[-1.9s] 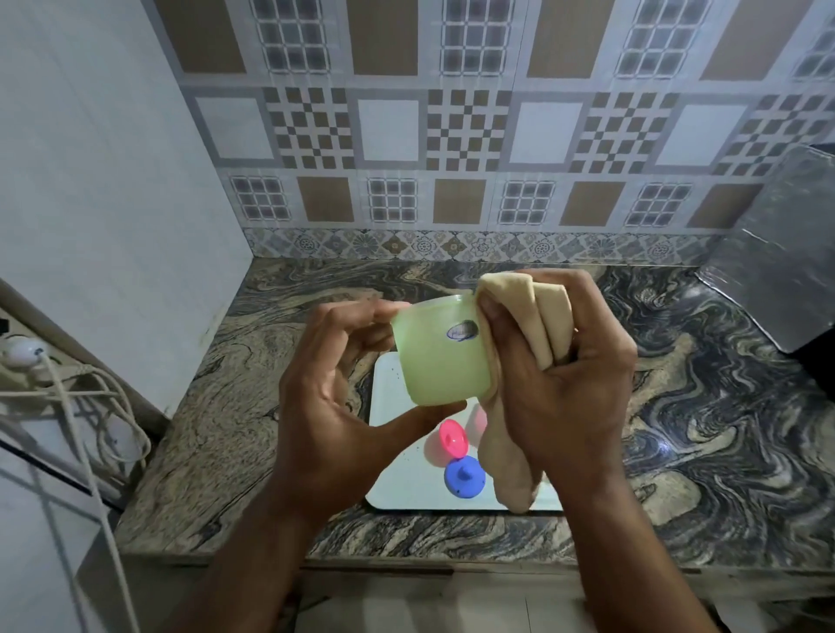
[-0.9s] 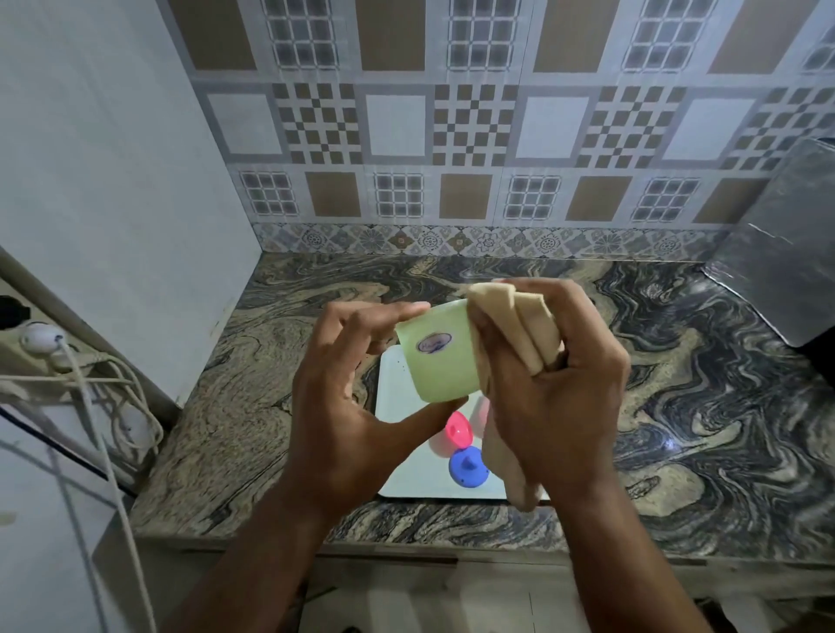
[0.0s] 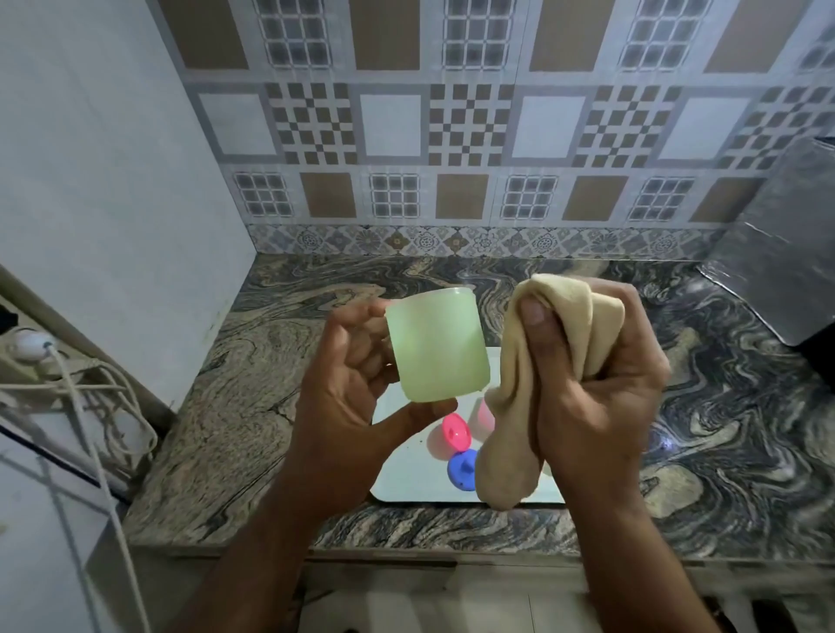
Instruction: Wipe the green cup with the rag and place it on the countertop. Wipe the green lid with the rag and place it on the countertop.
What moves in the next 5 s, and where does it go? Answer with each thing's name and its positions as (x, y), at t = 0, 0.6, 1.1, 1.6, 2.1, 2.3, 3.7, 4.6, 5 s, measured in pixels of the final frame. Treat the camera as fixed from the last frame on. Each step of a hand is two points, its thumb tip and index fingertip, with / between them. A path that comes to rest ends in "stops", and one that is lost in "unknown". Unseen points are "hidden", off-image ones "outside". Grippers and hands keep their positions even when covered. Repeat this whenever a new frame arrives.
beige rag: (538, 359) (495, 383) (531, 425) (547, 448) (650, 481) (689, 496) (615, 431) (580, 416) (569, 415)
translucent green cup: (438, 345) (372, 335) (332, 383) (332, 429) (348, 426) stops
green lid: hidden hidden hidden (540, 373) (540, 373) (540, 373) (531, 355) (525, 356) (522, 356)
left hand: (450, 402)/(393, 311) (359, 324)/(414, 301) (356, 399)/(322, 361) (353, 452)/(329, 410) (437, 380)/(438, 375) (521, 380)/(522, 371) (529, 360)/(528, 348) (556, 396)/(547, 351) (547, 390)/(545, 356)
right hand: (530, 305)/(552, 304) (477, 325)/(486, 327) (517, 368)/(527, 370) (542, 389)/(548, 384) (643, 420)/(648, 421) (679, 437)/(680, 435) (617, 388)/(621, 382) (578, 366)/(585, 376) (574, 359)/(586, 378)

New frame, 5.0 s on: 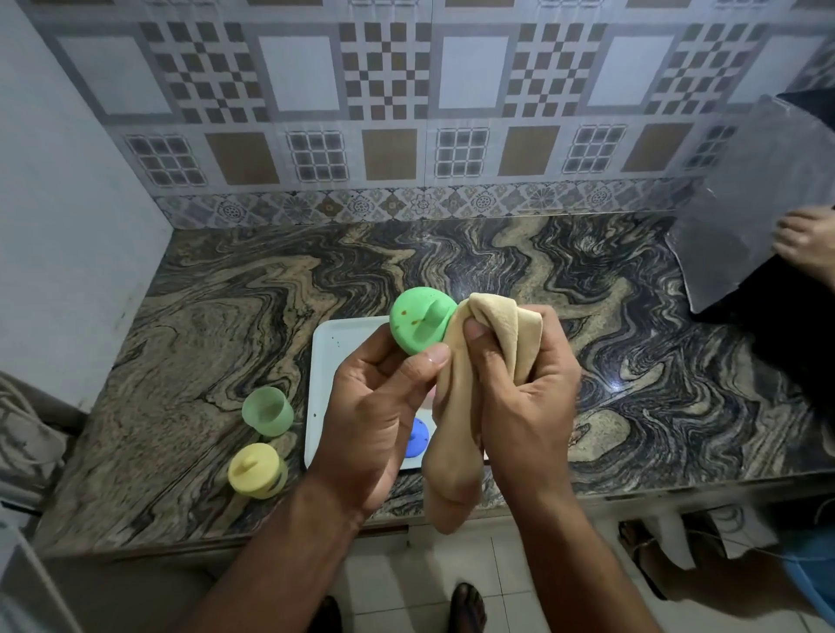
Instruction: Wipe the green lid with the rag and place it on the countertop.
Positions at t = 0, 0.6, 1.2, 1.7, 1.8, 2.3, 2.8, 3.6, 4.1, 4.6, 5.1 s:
beige rag: (472, 378) (492, 336) (474, 352) (466, 351) (470, 349) (470, 351) (471, 353) (476, 354) (478, 333) (472, 354) (472, 349)
green lid: (424, 321) (434, 349) (406, 326) (407, 321) (407, 323) (411, 326) (410, 327) (419, 327) (429, 365) (413, 327) (418, 348)
left hand: (446, 355)/(447, 319) (440, 373)/(456, 352) (390, 338)/(414, 316) (415, 332)/(412, 302) (418, 339)/(420, 313) (402, 336)/(425, 314) (403, 336)/(414, 305) (409, 330)/(433, 313) (419, 357)/(445, 340) (408, 328)/(432, 317) (405, 357)/(426, 352)
right hand: (475, 320)/(488, 339) (470, 294)/(496, 309) (463, 300)/(481, 303) (445, 312)/(466, 303) (443, 314)/(462, 300) unknown

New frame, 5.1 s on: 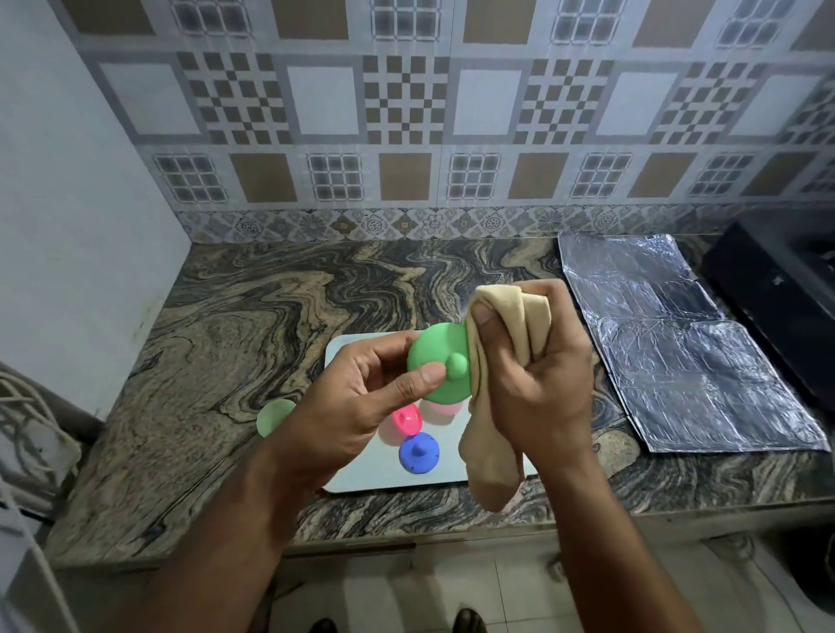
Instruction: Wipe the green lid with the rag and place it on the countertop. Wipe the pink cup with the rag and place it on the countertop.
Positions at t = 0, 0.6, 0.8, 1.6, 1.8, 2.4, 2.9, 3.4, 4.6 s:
beige rag: (496, 365) (480, 412) (457, 425) (477, 399) (470, 411) (467, 434) (463, 440) (503, 434) (568, 399)
green lid: (442, 363) (443, 354) (439, 356) (386, 345) (353, 344) (275, 410) (280, 415) (282, 410) (289, 401)
translucent pink cup: (444, 407) (444, 407) (444, 407) (444, 407) (444, 407) (444, 407) (444, 407) (444, 407) (458, 316)
left hand: (431, 372)/(450, 367) (423, 376)/(406, 303) (431, 389)/(410, 309) (358, 349)/(387, 343) (335, 353)/(372, 345) (272, 411)/(259, 405) (280, 418)/(269, 411) (305, 401)/(290, 383) (462, 373)/(438, 268)
right hand: (485, 304)/(503, 315) (479, 329)/(484, 329) (457, 333)/(457, 335) (475, 332)/(491, 341) (467, 343)/(483, 352) (467, 369)/(479, 376) (461, 376)/(471, 380) (502, 371)/(512, 375) (568, 358)/(584, 349)

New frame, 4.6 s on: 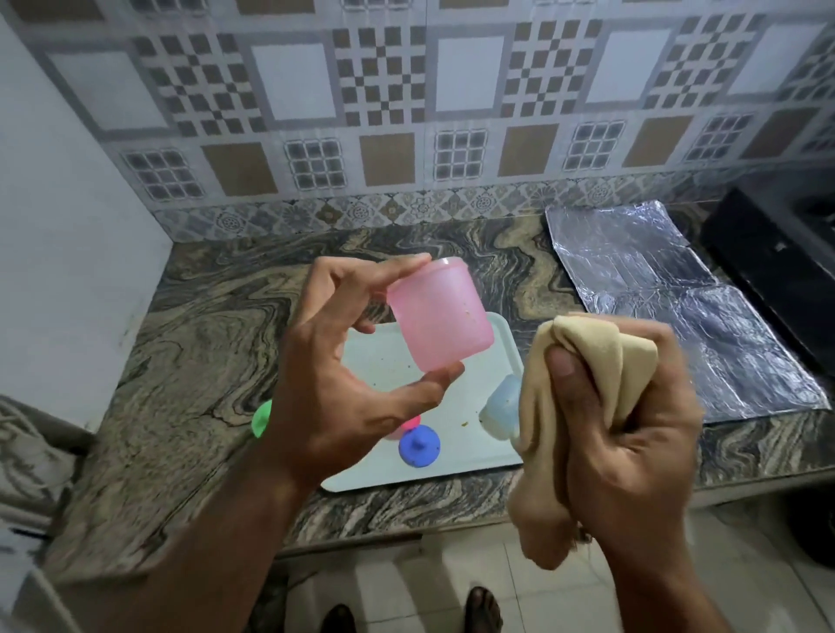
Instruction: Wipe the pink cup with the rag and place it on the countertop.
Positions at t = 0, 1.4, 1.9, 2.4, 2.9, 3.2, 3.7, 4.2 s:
beige rag: (564, 398) (458, 374) (477, 368) (461, 370) (473, 361) (463, 389) (447, 340) (447, 383)
translucent pink cup: (440, 315) (374, 326) (364, 315) (379, 322) (371, 321) (370, 323) (373, 339) (363, 323)
left hand: (450, 372)/(416, 261) (413, 377)/(340, 276) (396, 374)/(304, 297) (411, 372)/(343, 280) (398, 377)/(311, 303) (398, 378)/(318, 292) (402, 383)/(329, 299) (388, 371)/(307, 283)
right hand: (562, 353)/(579, 343) (428, 329)/(445, 306) (467, 310)/(486, 302) (429, 326)/(448, 300) (463, 294)/(482, 293) (440, 335)/(467, 320) (411, 289)/(421, 284) (433, 328)/(455, 316)

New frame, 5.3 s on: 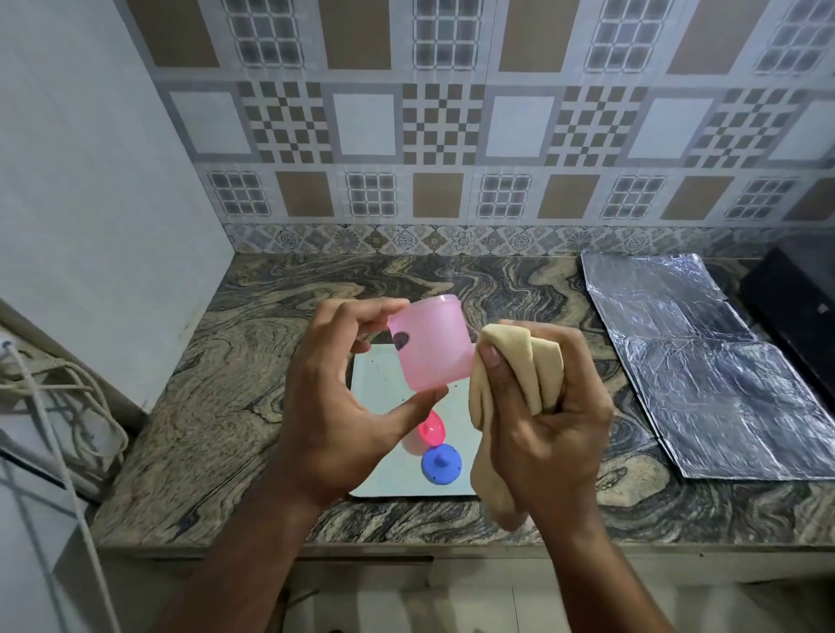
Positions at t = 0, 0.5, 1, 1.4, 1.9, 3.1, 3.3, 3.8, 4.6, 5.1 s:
beige rag: (511, 392) (506, 376) (495, 387) (513, 385) (504, 370) (495, 369) (493, 383) (490, 420) (520, 378) (512, 399)
translucent pink cup: (432, 342) hidden (428, 355) hidden hidden hidden hidden hidden (510, 345) (408, 344)
left hand: (446, 391)/(403, 307) (441, 395)/(383, 320) (449, 391)/(403, 314) (449, 399)/(383, 308) (452, 404)/(402, 315) (402, 341)/(431, 312) (401, 331)/(443, 311) (448, 341)/(462, 309) (474, 390)/(413, 337) (431, 391)/(392, 322)
right hand: (492, 350)/(510, 340) (489, 322)/(502, 327) (468, 349)/(490, 337) (502, 330)/(519, 331) (474, 319)/(489, 311) (472, 326)/(475, 319) (482, 325)/(479, 321) (504, 329)/(494, 320) (496, 332)/(508, 338) (483, 338)/(484, 336)

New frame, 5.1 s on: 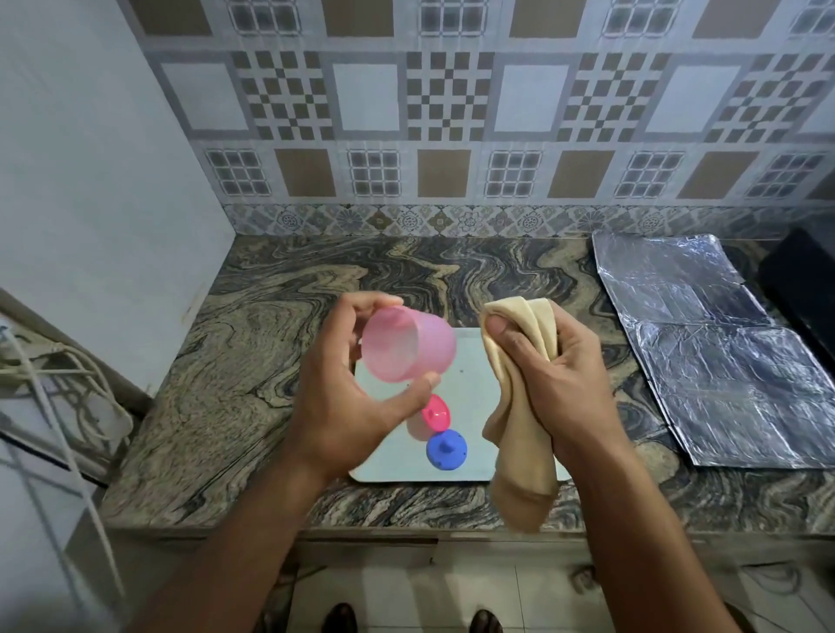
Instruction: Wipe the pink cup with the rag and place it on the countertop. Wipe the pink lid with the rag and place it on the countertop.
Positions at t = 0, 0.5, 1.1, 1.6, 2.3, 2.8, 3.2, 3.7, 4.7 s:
beige rag: (521, 389) (526, 429) (557, 446) (602, 472) (547, 410) (536, 401) (539, 373) (526, 392) (561, 369)
translucent pink cup: (407, 345) (308, 356) (329, 366) stops
pink lid: (436, 414) (436, 414) (436, 414) (440, 412) (473, 353) (493, 367) (495, 391) (464, 377) (457, 364)
left hand: (435, 380)/(394, 307) (331, 373)/(310, 345) (380, 373)/(381, 346) (441, 417)/(437, 411) (444, 357)/(437, 353) (464, 385)/(459, 389) (466, 397)/(456, 390) (435, 369)/(435, 360) (444, 386)/(453, 345)
right hand: (490, 325)/(491, 322) (497, 364)/(498, 368) (534, 375)/(536, 375) (578, 398)/(577, 403) (540, 373)/(552, 369) (528, 346)/(553, 372) (524, 314)/(552, 339) (495, 354)/(511, 342) (554, 308)/(573, 319)

